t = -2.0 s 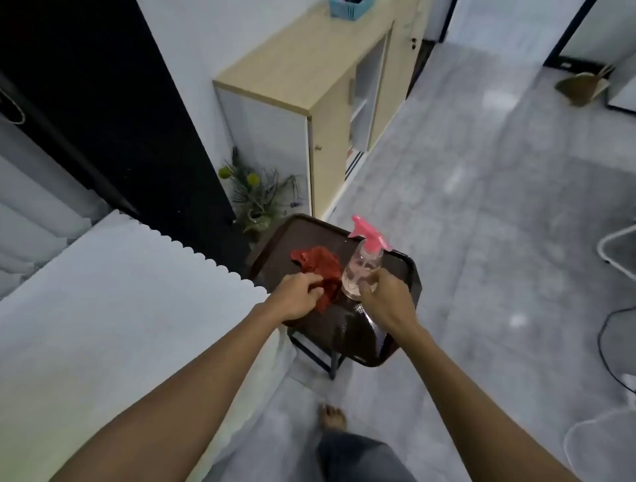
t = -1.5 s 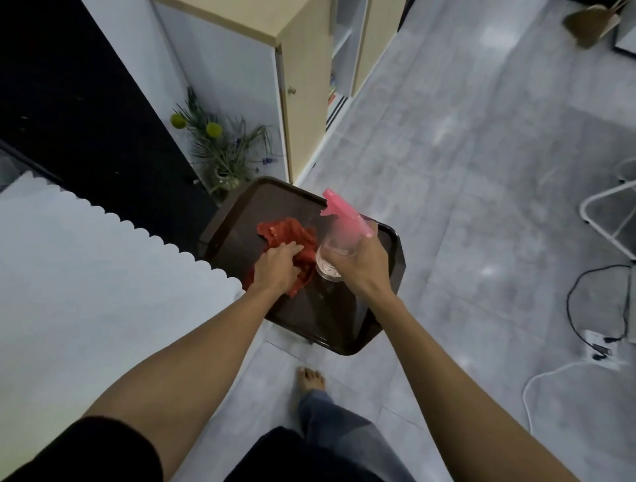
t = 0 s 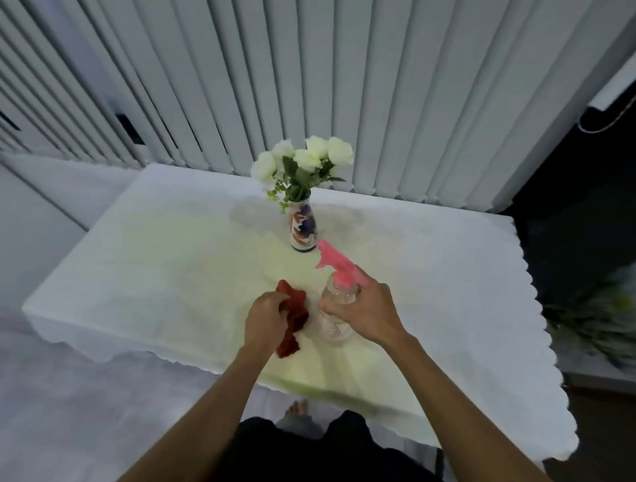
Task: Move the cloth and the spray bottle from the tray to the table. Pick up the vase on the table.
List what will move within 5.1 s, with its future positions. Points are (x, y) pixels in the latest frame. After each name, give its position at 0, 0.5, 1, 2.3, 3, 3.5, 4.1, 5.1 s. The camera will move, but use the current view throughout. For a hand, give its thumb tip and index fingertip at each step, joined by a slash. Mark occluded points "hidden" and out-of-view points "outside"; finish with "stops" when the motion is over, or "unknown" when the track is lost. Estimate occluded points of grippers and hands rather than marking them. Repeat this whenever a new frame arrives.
clear spray bottle with pink trigger: (340, 295) (317, 282) (306, 283) (341, 308) (346, 298) (356, 305) (377, 295) (372, 277)
painted vase with white roses: (301, 219) (301, 219) (301, 220) (291, 209) (282, 180) (280, 171) (292, 173) (291, 188)
left hand: (280, 315)/(288, 305) (278, 260)/(278, 254) (292, 210)/(286, 195) (294, 173)/(288, 164) (282, 121)/(261, 119) (269, 115)/(258, 112) (276, 117)/(280, 115) (281, 136)/(285, 136)
right hand: (322, 305)/(332, 276) (297, 283)/(316, 261) (295, 265)/(298, 236) (318, 248)/(313, 240) (308, 219)/(325, 231) (326, 234)/(322, 254) (346, 220)/(336, 219) (346, 214)/(344, 191)

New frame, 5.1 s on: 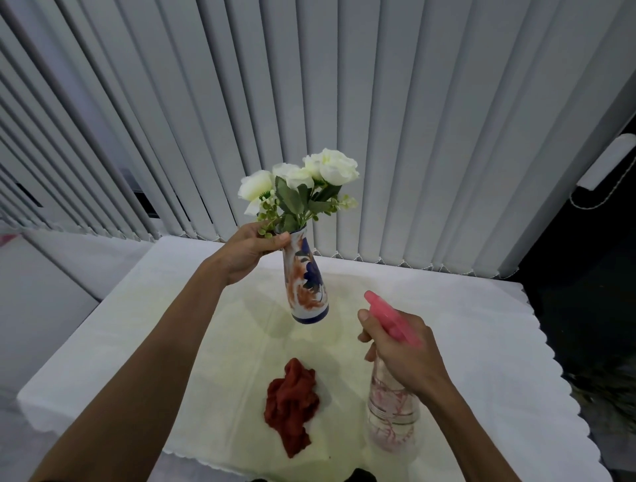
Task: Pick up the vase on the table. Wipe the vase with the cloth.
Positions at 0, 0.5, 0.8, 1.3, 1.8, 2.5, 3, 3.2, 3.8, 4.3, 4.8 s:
red cloth: (291, 404) (291, 404) (291, 404) (291, 404) (292, 405) (288, 350) (302, 339) (299, 314) (279, 295) (274, 278) (270, 274)
clear spray bottle with pink trigger: (393, 380) (394, 339) (390, 341) stops
painted vase with white roses: (303, 273) (283, 269) (282, 273) (268, 293) (256, 317) (265, 293) (278, 288) (276, 278) (261, 260) (256, 259) (256, 258)
left hand: (297, 235)/(298, 230) (278, 234)/(274, 228) (274, 242)/(269, 232) (260, 261)/(255, 253) (253, 282)/(247, 278) (259, 235)/(256, 242) (275, 235)/(268, 245) (270, 231)/(265, 241) (259, 215)/(256, 224) (265, 218)/(262, 225) (270, 223)/(261, 230)
right hand: (362, 310)/(359, 286) (379, 295)/(376, 288) (378, 309)/(382, 299) (357, 396)/(369, 377) (292, 418)/(288, 402) (313, 316)/(307, 304) (319, 311)/(322, 298) (291, 327)/(296, 296) (272, 305)/(273, 288) (260, 283)/(275, 258) (262, 269)/(279, 237)

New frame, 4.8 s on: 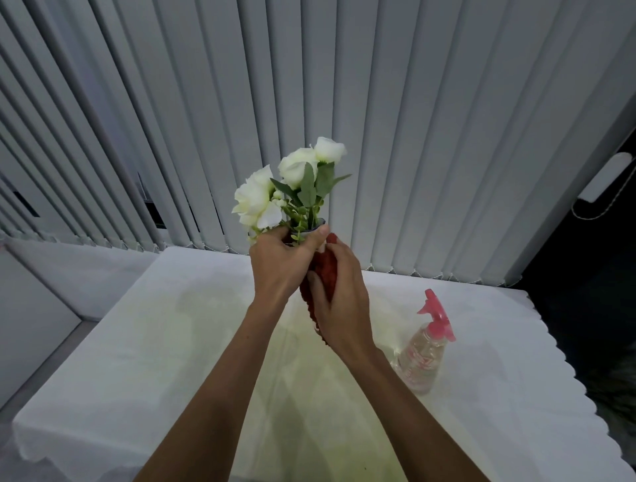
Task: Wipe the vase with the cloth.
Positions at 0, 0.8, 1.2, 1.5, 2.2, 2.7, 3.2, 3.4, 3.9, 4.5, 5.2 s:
red cloth: (322, 275) (321, 286) (328, 290) (326, 293) (323, 301) (339, 334) (340, 330) (322, 304) (322, 294) (338, 337) (337, 330)
painted vase with white roses: (312, 258) (317, 271) (317, 273) (316, 276) (312, 278) (317, 268) (316, 275) (313, 286) (321, 283) (323, 276) (309, 276)
left hand: (327, 224)/(317, 231) (320, 234)/(318, 231) (317, 238)/(315, 232) (317, 241)/(314, 234) (316, 245)/(313, 235) (290, 234)/(297, 223) (295, 233)/(301, 225) (323, 245)/(320, 241) (321, 247)/(319, 241) (306, 233)/(312, 222) (297, 235)/(287, 222)
right hand: (313, 270)/(328, 239) (327, 241)/(325, 237) (339, 243)/(330, 250) (342, 253)/(331, 256) (334, 277)/(330, 268) (353, 295)/(331, 302) (352, 297)/(343, 293) (336, 265)/(332, 248) (343, 249)/(338, 240) (344, 289)/(332, 295) (354, 289)/(351, 297)

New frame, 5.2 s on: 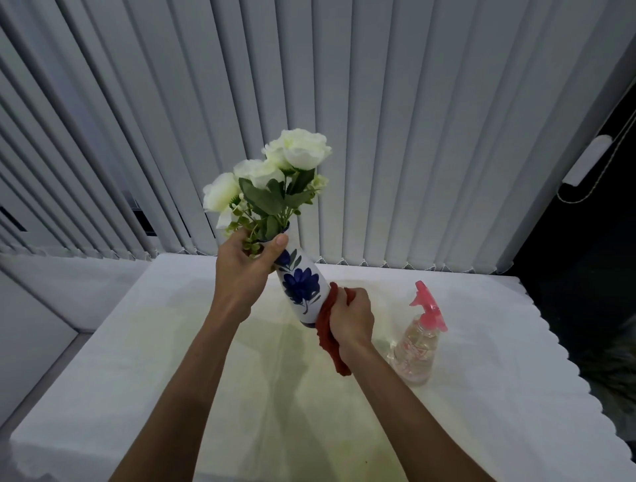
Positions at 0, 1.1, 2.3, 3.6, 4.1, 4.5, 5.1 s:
red cloth: (329, 328) (323, 342) (312, 290) (311, 326) (316, 347) (314, 345) (329, 311)
painted vase with white roses: (297, 275) (301, 284) (305, 282) (294, 294) (298, 289) (297, 282) (306, 288)
left hand: (282, 235)/(272, 223) (289, 237)/(289, 226) (305, 243)/(300, 237) (301, 252)/(296, 252) (298, 247)/(298, 247) (295, 240)/(270, 237) (303, 251)/(299, 249)
right hand: (345, 286)/(342, 294) (315, 308)/(307, 313) (321, 240)/(310, 244) (319, 274)/(312, 275) (313, 311)/(306, 308) (303, 315)/(302, 313) (329, 275)/(324, 268)

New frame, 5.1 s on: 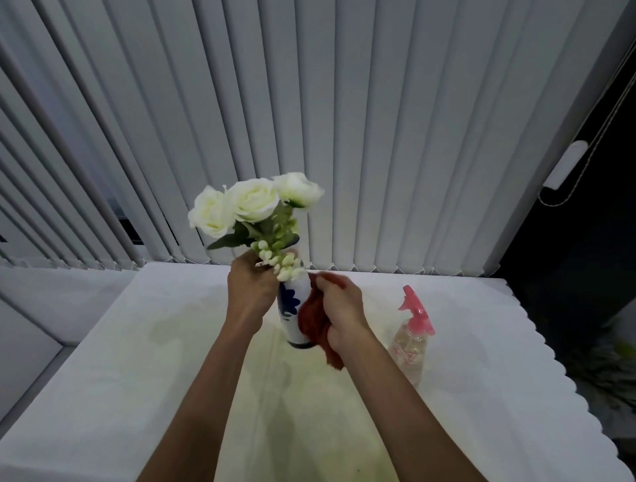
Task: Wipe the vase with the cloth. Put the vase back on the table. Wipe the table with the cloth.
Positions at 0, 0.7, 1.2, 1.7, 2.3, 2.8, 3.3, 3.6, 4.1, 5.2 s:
red cloth: (317, 318) (306, 306) (308, 310) (321, 328) (323, 326) (321, 360) (353, 360) (349, 355) (343, 352) (301, 418)
painted vase with white roses: (293, 295) (291, 288) (295, 290) (295, 297) (304, 280) (308, 288) (309, 294) (315, 296) (319, 293) (315, 297)
left hand: (290, 257)/(286, 255) (295, 256)/(288, 240) (297, 273)/(295, 260) (296, 259)/(292, 242) (302, 247)/(296, 230) (308, 265)/(294, 265) (316, 270)/(304, 273) (307, 280)/(303, 282) (318, 280)/(311, 279) (272, 398)/(262, 378)
right hand: (316, 282)/(311, 274) (313, 254)/(311, 253) (315, 257)/(310, 257) (324, 286)/(309, 283) (324, 267)/(317, 278) (334, 303)/(321, 338) (364, 318)/(354, 342) (346, 333)/(350, 337) (343, 334)/(346, 337) (307, 416)/(294, 398)

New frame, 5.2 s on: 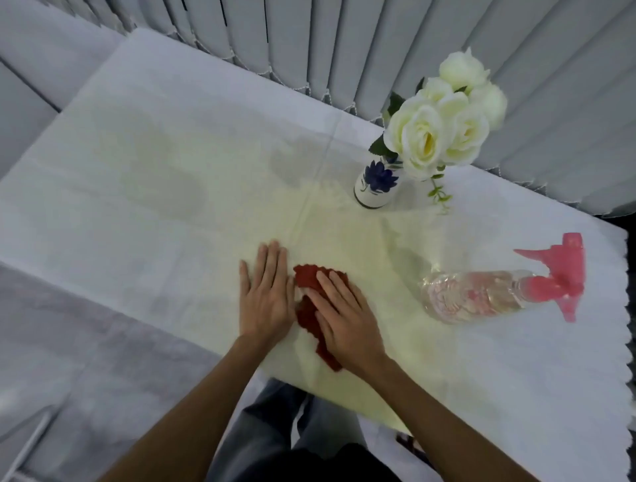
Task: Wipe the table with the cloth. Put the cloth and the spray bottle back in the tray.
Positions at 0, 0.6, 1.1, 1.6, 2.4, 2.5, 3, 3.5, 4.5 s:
red cloth: (316, 310) (326, 299) (294, 299) (347, 332) (380, 354) (395, 368) (571, 479) outside outside
clear spray bottle with pink trigger: (502, 291) (502, 291) (502, 291) (502, 291) (497, 307) (505, 335) outside outside outside
left hand: (288, 279)/(280, 251) (268, 283)/(258, 254) (268, 283)/(258, 257) (304, 330)/(310, 288) (355, 351)/(369, 340) (369, 361)/(381, 351) (530, 447)/(530, 453) outside outside
right hand: (323, 310)/(313, 286) (337, 291)/(326, 268) (295, 296)/(295, 265) (356, 317)/(373, 290) (476, 315)/(509, 298) (484, 347)/(519, 328) outside outside outside

